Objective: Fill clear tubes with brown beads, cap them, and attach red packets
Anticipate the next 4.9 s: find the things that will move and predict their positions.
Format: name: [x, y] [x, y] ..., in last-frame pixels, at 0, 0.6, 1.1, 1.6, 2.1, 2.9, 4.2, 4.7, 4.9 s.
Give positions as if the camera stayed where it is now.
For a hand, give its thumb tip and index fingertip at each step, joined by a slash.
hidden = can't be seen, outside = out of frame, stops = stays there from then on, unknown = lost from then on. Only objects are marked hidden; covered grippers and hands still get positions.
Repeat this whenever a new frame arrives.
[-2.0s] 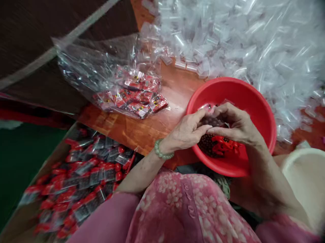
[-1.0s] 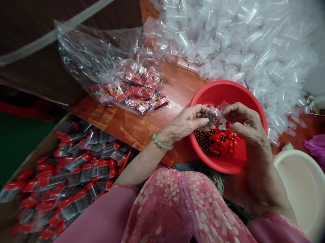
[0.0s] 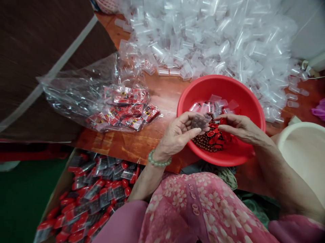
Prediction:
clear tube of brown beads: [200, 122] [202, 126] [207, 136] [203, 132] [202, 129] [206, 130] [210, 135] [207, 130] [210, 131]
red cap: hidden [215, 115] [217, 101] [213, 111] [224, 108] [225, 113] [217, 130] [211, 122] [214, 123]
left hand: [204, 128]/[202, 117] [210, 132]/[207, 125] [225, 142]/[213, 136] [215, 135]/[209, 130] [215, 133]/[210, 128] [220, 137]/[216, 129] [218, 139]/[215, 140] [221, 131]/[214, 132] [222, 133]/[217, 134]
right hand: [218, 126]/[214, 122] [218, 116]/[210, 107] [216, 103]/[212, 92] [209, 113]/[206, 104] [222, 112]/[223, 101] [221, 114]/[218, 103] [217, 133]/[214, 127] [204, 141]/[211, 112] [205, 140]/[211, 113]

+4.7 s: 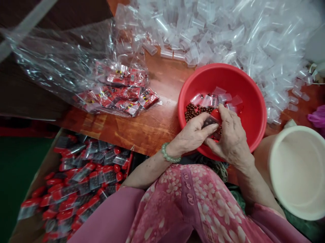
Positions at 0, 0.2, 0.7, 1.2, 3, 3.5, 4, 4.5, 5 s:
clear tube of brown beads: [211, 124] [213, 125] [214, 129] [213, 135] hidden hidden hidden hidden hidden
red cap: [216, 115] [219, 117] [216, 118] [217, 122] hidden hidden hidden hidden hidden
red plastic basin: [222, 112] [222, 112] [222, 112] [222, 112] [222, 112] [222, 112] [229, 113] stops
left hand: [226, 126]/[218, 127] [227, 129]/[220, 129] [224, 127]/[220, 127] [235, 159]/[224, 114] [112, 106]/[112, 88] [178, 71]/[183, 63] [193, 90]/[189, 79] [192, 95]/[189, 79] [192, 95]/[189, 79]
right hand: [204, 135]/[219, 104] [206, 134]/[218, 106] [204, 135]/[214, 110] [210, 136]/[215, 118] unknown

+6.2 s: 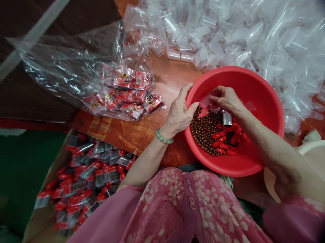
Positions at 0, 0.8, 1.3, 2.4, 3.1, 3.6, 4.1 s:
clear tube of brown beads: [207, 102] [199, 116] [200, 129] [204, 124] [206, 128] [211, 123] hidden
left hand: [197, 104]/[194, 84] [200, 103]/[196, 84] [200, 103]/[195, 85] [207, 130]/[206, 125] [213, 124]/[217, 118] [198, 117]/[211, 104] unknown
right hand: [208, 100]/[210, 96] [198, 124]/[196, 113] [204, 140]/[196, 133] [204, 126]/[203, 124] [201, 141]/[194, 116] [214, 132]/[214, 112] [213, 127]/[215, 104]

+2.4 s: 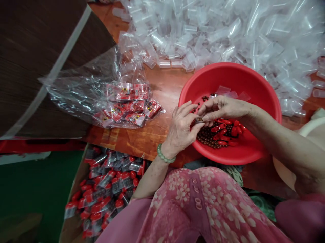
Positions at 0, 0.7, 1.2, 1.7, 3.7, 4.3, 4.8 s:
clear tube of brown beads: [199, 119] [197, 121] [199, 115] hidden [206, 103] [207, 106] [206, 106]
left hand: [203, 124]/[201, 120] [200, 116]/[205, 110] [183, 111]/[197, 100] unknown
right hand: [199, 121]/[197, 119] [194, 133]/[185, 112] [203, 123]/[197, 104] [203, 120]/[197, 99] unknown

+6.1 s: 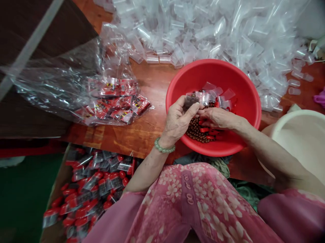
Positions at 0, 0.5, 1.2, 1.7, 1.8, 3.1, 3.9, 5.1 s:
clear tube of brown beads: [191, 103] [193, 104] [189, 102] [194, 106] [194, 106] [195, 108] [195, 106] [197, 108]
red cap: hidden [215, 101] [202, 102] [207, 89] [204, 91] [198, 98] [199, 98] [200, 100]
left hand: [203, 103]/[198, 102] [205, 106]/[199, 105] [202, 103]/[199, 100] [204, 108]/[202, 105] [205, 108]/[203, 105] [203, 110]/[201, 114] [203, 110]/[202, 111] [206, 111]/[204, 113]
right hand: [203, 124]/[202, 125] [212, 88]/[212, 87] [204, 109]/[193, 93] [210, 91]/[207, 84] [206, 93]/[203, 85] [191, 117]/[190, 90] [197, 117]/[191, 89] [193, 120]/[192, 89]

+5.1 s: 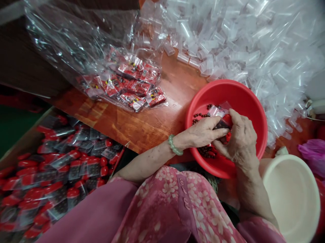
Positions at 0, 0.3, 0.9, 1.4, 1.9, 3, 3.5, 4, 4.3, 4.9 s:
clear tube of brown beads: [222, 126] [221, 126] [197, 148] [168, 174] [51, 179] hidden hidden hidden hidden hidden
red cap: [228, 119] [226, 121] [199, 140] [166, 164] [55, 168] hidden hidden hidden hidden hidden
clear tube of brown beads: hidden hidden hidden hidden hidden [206, 117] [200, 136] [208, 134] [211, 134] [216, 135]

